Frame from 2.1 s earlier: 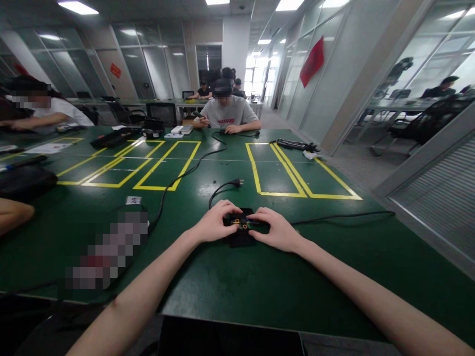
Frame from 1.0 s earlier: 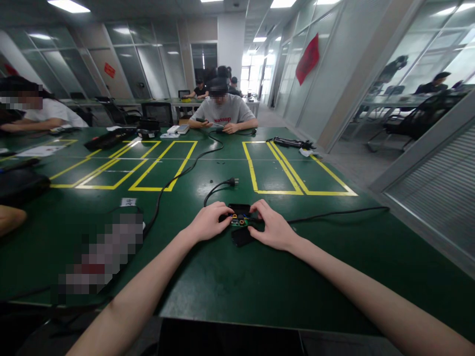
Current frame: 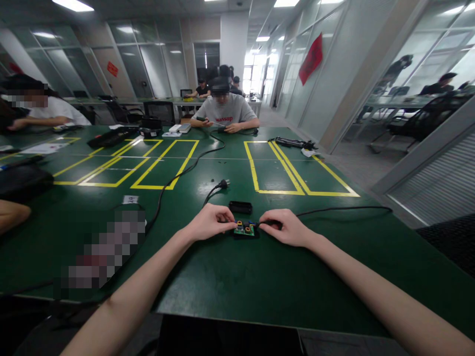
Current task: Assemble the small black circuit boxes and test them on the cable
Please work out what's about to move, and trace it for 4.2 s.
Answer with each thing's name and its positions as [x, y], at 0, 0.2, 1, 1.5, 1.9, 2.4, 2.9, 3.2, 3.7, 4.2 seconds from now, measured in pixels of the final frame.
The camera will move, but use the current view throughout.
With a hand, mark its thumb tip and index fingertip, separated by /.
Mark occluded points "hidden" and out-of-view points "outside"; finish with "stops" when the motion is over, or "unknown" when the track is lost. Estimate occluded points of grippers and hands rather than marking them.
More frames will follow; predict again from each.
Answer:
black plastic box cover: [240, 207] [240, 207] [240, 207] [240, 207] [243, 210] [244, 213] [247, 224] stops
left hand: [239, 227]/[233, 227] [238, 226]/[236, 225] [230, 223]/[233, 228] [227, 211]/[230, 205] [232, 212]/[231, 210] [233, 215]/[233, 209] [236, 234]/[236, 222] [239, 234]/[242, 221] [246, 234]/[241, 229] [247, 233]/[243, 226]
right hand: [259, 225]/[261, 228] [259, 222]/[257, 224] [258, 226]/[259, 231] [254, 211]/[252, 208] [253, 211]/[251, 205] [253, 215]/[250, 208] [256, 235]/[252, 222] [253, 235]/[244, 222] [249, 235]/[247, 229] [248, 235]/[246, 226]

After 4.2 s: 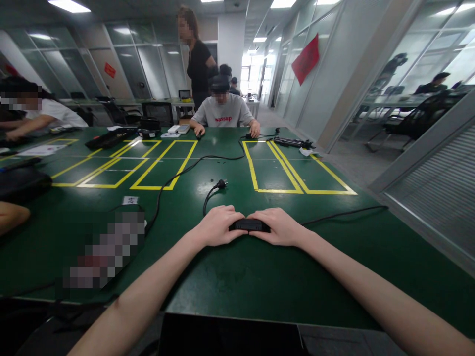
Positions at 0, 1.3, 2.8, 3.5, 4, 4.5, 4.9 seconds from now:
green circuit board with black power cord: [249, 227] [308, 179] [310, 187] [327, 184] [315, 186] [247, 238] [247, 233]
black plastic box cover: [249, 224] [307, 176] [318, 181] [314, 189] [307, 185] [239, 230] [244, 223]
black plastic box base: [249, 230] [307, 181] [308, 190] [308, 190] [304, 189] [251, 253] [249, 249]
left hand: [246, 232]/[242, 225] [246, 233]/[250, 226] [245, 233]/[249, 226] [244, 233]/[249, 226] [245, 233]/[249, 226] [250, 249]/[244, 230] [248, 248]/[250, 217]
right hand: [248, 233]/[245, 225] [305, 179]/[314, 182] [324, 180]/[319, 188] [317, 181]/[319, 181] [304, 189]/[309, 188] [249, 247]/[240, 237] [248, 237]/[241, 228]

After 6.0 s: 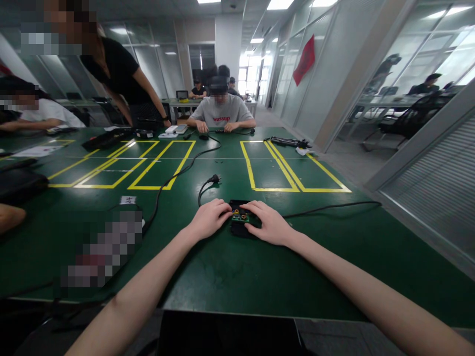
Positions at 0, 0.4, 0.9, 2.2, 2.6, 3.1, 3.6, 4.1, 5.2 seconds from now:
black plastic box cover: [240, 204] [240, 204] [240, 204] [240, 204] [240, 206] [239, 208] [240, 208] [240, 212] [242, 218]
left hand: [231, 214]/[230, 215] [231, 210]/[231, 213] [233, 222]/[233, 223] [227, 220]/[229, 223] [224, 211]/[230, 203] [227, 209]/[230, 206] [229, 211]/[228, 210] [234, 226]/[233, 210] [240, 227]/[237, 219]
right hand: [245, 224]/[237, 210] [258, 213]/[259, 216] [259, 221]/[260, 224] [256, 221]/[258, 228] [250, 208]/[250, 203] [250, 211]/[247, 202] [250, 211]/[247, 203] [251, 218]/[253, 216] [247, 227]/[246, 223]

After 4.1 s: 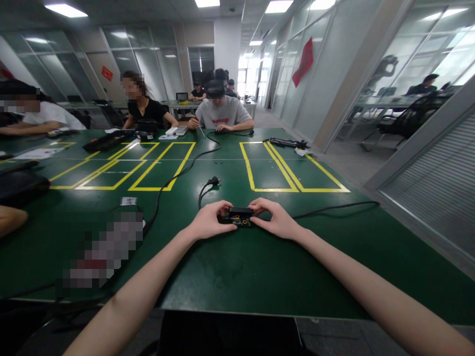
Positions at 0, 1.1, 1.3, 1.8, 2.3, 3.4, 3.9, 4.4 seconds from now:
green circuit board with black power cord: [241, 222] [242, 222] [243, 222] [245, 222] [248, 228] [308, 185] stops
black plastic box cover: [240, 213] [242, 218] [243, 219] [245, 219] [247, 225] [307, 182] stops
black plastic box base: [241, 226] [242, 226] [243, 226] [245, 226] [248, 231] [305, 187] stops
left hand: [234, 226]/[233, 211] [240, 227]/[237, 220] [242, 227]/[239, 220] [243, 228]/[243, 218] [249, 233]/[250, 219] [247, 239]/[250, 223] stops
right hand: [251, 218]/[252, 216] [246, 227]/[246, 223] [246, 228]/[244, 223] [247, 229]/[246, 220] [254, 231]/[257, 224] [305, 188]/[311, 186] [317, 181]/[316, 185] unknown

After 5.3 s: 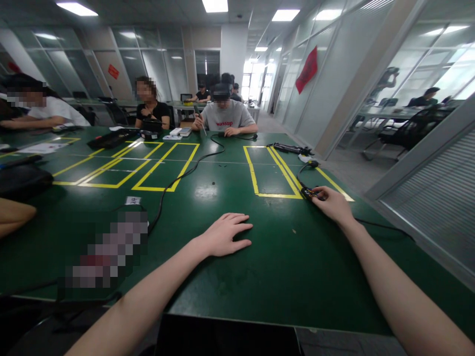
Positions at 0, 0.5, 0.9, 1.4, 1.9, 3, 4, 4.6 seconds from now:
green circuit board with black power cord: [312, 194] [332, 190] [319, 194] [255, 227] [249, 232] [244, 228] stops
black plastic box cover: [310, 193] [315, 197] [311, 193] [249, 222] [245, 225] [243, 215] stops
black plastic box base: [306, 196] [306, 196] [306, 196] [256, 238] [247, 241] [247, 241] [247, 241] [245, 232]
left hand: [251, 244]/[254, 228] [251, 244]/[254, 228] [251, 244]/[254, 228] [252, 244]/[252, 221] [247, 244]/[246, 226] [235, 226]/[236, 224] [233, 226]/[231, 230] [231, 225]/[228, 228]
right hand: [312, 197]/[311, 193] [319, 190]/[323, 188] [309, 195]/[314, 194] [256, 232]/[253, 227] [248, 240]/[247, 232] [246, 233]/[242, 223] [254, 230]/[247, 229] [253, 236]/[255, 233]

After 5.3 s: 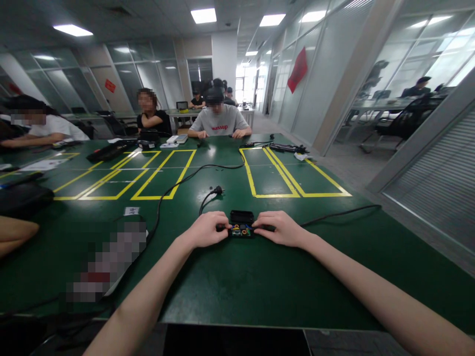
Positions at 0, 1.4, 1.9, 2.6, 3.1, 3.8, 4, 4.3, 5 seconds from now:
green circuit board with black power cord: [240, 231] [240, 232] [245, 234] [244, 231] [245, 232] [247, 232] [248, 235] [257, 218] [308, 187]
black plastic box cover: [242, 217] [240, 219] [245, 229] [244, 228] [245, 228] [247, 228] [247, 233] [257, 214] [307, 185]
black plastic box base: [241, 236] [241, 237] [245, 237] [244, 234] [245, 235] [247, 235] [248, 238] [256, 221] [305, 189]
left hand: [225, 231]/[225, 235] [228, 223]/[230, 217] [234, 243]/[233, 229] [243, 236]/[238, 231] [245, 237]/[240, 229] [247, 238]/[241, 230] [249, 241]/[243, 233] [249, 234]/[253, 215] [248, 245]/[250, 232]
right hand: [254, 230]/[252, 233] [250, 221]/[245, 214] [252, 239]/[249, 231] [246, 236]/[243, 229] [245, 236]/[245, 229] [247, 238]/[245, 228] [251, 241]/[250, 231] [261, 211]/[265, 214] [302, 189]/[309, 188]

